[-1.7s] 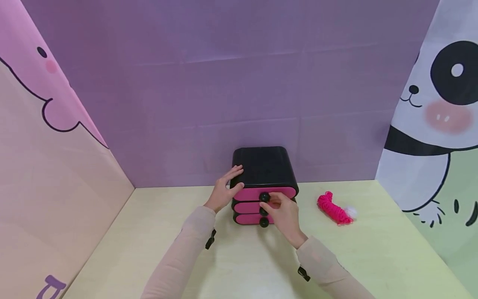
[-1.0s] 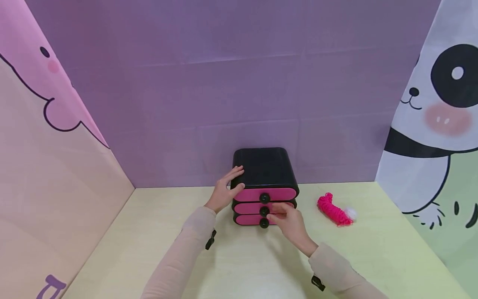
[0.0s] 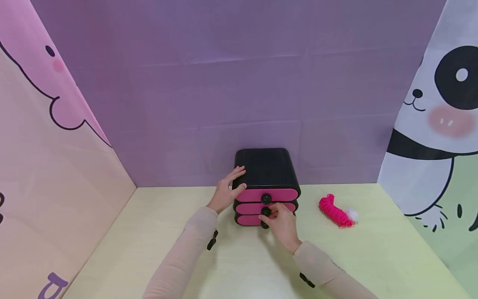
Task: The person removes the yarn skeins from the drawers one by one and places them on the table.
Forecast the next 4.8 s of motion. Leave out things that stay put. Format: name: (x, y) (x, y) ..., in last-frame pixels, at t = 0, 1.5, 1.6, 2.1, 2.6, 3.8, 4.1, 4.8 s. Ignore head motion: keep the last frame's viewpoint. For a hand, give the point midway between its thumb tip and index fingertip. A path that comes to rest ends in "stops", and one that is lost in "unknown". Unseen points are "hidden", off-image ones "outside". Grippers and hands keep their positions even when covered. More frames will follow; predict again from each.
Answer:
pink middle drawer with black knob: (266, 208) (267, 229) (267, 228) (267, 232) stops
right hand: (256, 210) (259, 237) (259, 238) (260, 241) (260, 242) (270, 210) (267, 211) (263, 217)

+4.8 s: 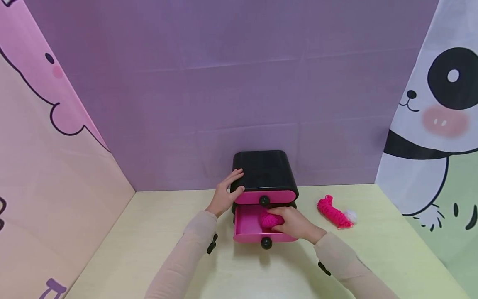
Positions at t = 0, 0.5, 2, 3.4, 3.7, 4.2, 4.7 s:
magenta yarn skein: (272, 220) (270, 222) (281, 218) (318, 213) (319, 214) (317, 215) (314, 214)
right hand: (261, 219) (258, 219) (270, 217) (307, 212) (307, 213) (305, 215) (303, 213)

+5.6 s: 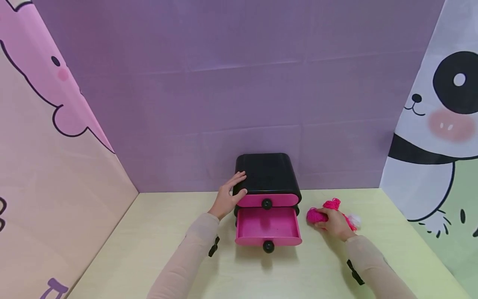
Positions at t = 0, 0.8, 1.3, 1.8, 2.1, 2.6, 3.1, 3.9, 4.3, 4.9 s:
pink middle drawer with black knob: (268, 238) (268, 238) (268, 238) (268, 238) (268, 238) (268, 238) (268, 238) (268, 237) (268, 232) (268, 225)
right hand: (306, 216) (306, 215) (306, 215) (306, 215) (296, 221) (276, 245) (268, 245) (261, 248) (261, 239) (260, 230)

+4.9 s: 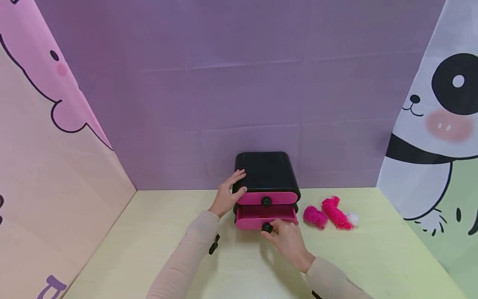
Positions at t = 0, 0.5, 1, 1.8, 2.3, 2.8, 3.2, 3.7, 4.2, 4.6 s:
pink middle drawer with black knob: (267, 223) (267, 218) (266, 213) stops
right hand: (259, 228) (258, 221) (258, 217) (257, 214) (258, 214) (264, 223) (262, 228) (260, 226) stops

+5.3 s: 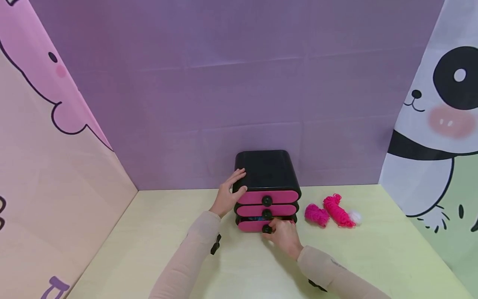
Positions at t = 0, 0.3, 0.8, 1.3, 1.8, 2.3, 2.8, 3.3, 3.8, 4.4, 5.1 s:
pink bottom drawer with black knob: (267, 226) (267, 231) (268, 239) (269, 244) stops
right hand: (259, 229) (259, 234) (260, 244) (262, 251) (261, 252) (260, 255) (261, 254) (264, 243) (266, 226) (265, 229) (267, 226)

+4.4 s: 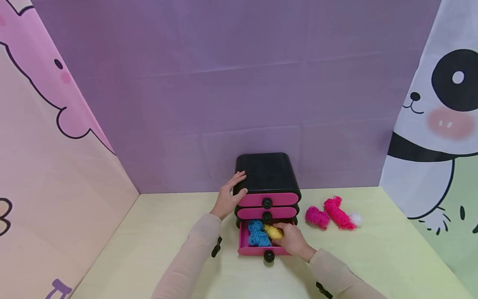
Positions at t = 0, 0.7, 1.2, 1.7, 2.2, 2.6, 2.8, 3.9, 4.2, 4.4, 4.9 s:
yellow yarn skein: (274, 233) (276, 229) (282, 230) (290, 233) (304, 231) (319, 231) (326, 228) (345, 233) (345, 234) (345, 235) (345, 230)
right hand: (265, 231) (268, 228) (274, 229) (282, 231) (297, 230) (309, 229) (317, 227) (334, 231) (334, 233) (335, 233) (336, 230)

